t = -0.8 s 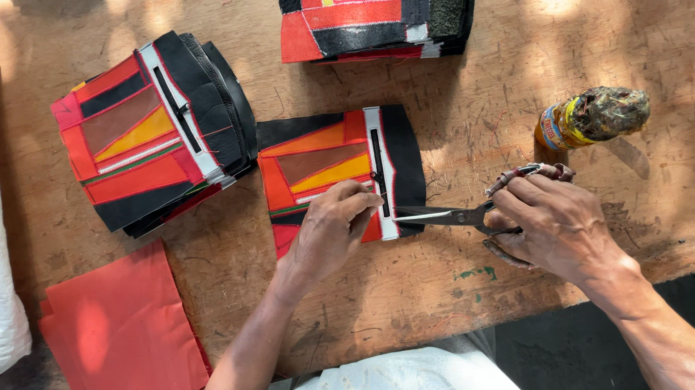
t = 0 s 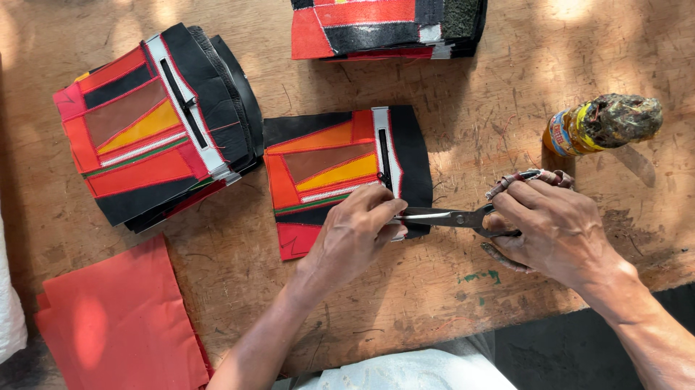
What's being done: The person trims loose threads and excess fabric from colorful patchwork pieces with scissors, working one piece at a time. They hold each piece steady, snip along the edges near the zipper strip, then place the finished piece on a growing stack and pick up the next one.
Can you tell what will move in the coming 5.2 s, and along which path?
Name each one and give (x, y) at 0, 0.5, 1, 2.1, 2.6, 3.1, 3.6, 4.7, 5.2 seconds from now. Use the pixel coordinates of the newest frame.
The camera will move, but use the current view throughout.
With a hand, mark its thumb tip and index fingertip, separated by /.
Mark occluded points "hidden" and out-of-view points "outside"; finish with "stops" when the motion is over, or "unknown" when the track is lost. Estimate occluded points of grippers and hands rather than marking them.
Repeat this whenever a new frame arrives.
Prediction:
scissors with cloth-wrapped handles: (474, 219) (474, 224) (476, 226) (503, 184) (512, 186) (486, 206) (466, 192) (479, 210) (486, 184)
single patchwork piece with zipper: (347, 181) (346, 181) (347, 181) (341, 176) (351, 223) stops
left hand: (402, 231)/(402, 207) (402, 208)/(399, 208) (398, 206)/(401, 205) (342, 224)/(358, 207) (355, 171)/(370, 146) (397, 166)/(390, 166) (396, 154)/(388, 159) (394, 169)/(382, 173) (393, 186)/(413, 179)
right hand: (493, 225)/(502, 206) (498, 240)/(501, 207) (496, 235)/(505, 213) (509, 209)/(515, 208) (516, 211)/(527, 209) (502, 229)/(516, 201) (484, 214)/(499, 188) (497, 236)/(508, 202) (491, 204)/(513, 211)

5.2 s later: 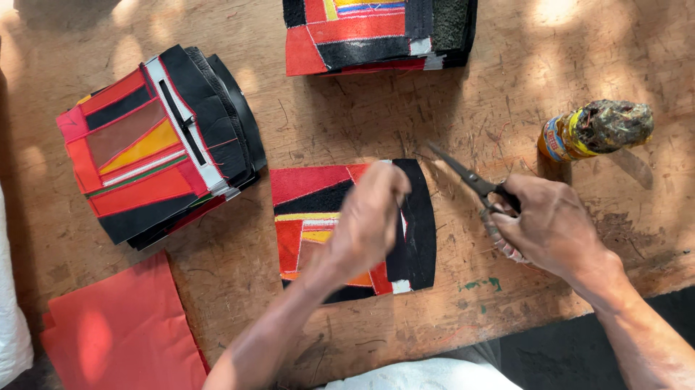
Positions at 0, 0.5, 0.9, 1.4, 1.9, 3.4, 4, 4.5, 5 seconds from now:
scissors with cloth-wrapped handles: (484, 190) (491, 184) (490, 186) (488, 189) (500, 180) (521, 169) (502, 169) (498, 171) (503, 186)
single patchwork piece with zipper: (353, 230) (352, 239) (361, 77) (372, 1) outside stops
stack of patchwork pieces with white zipper strips: (160, 145) (160, 145) (160, 145) (160, 145) (160, 145) (233, 156) (233, 150) (320, 195) (356, 203)
left hand: (390, 195)/(410, 188) (340, 209)/(333, 176) (339, 35)/(351, 16) (388, 104)/outside (346, 168)/(353, 112) (291, 220)/(280, 168) (180, 114)/(141, 89) (280, 152)/(252, 121) (352, 284)/(289, 187)
right hand: (490, 209)/(512, 216) (499, 209)/(515, 209) (494, 212)/(516, 209) (493, 214)/(516, 211) (510, 208)/(519, 203) (533, 194)/(541, 189) (512, 194)/(522, 183) (508, 196)/(520, 186) (495, 211)/(495, 203)

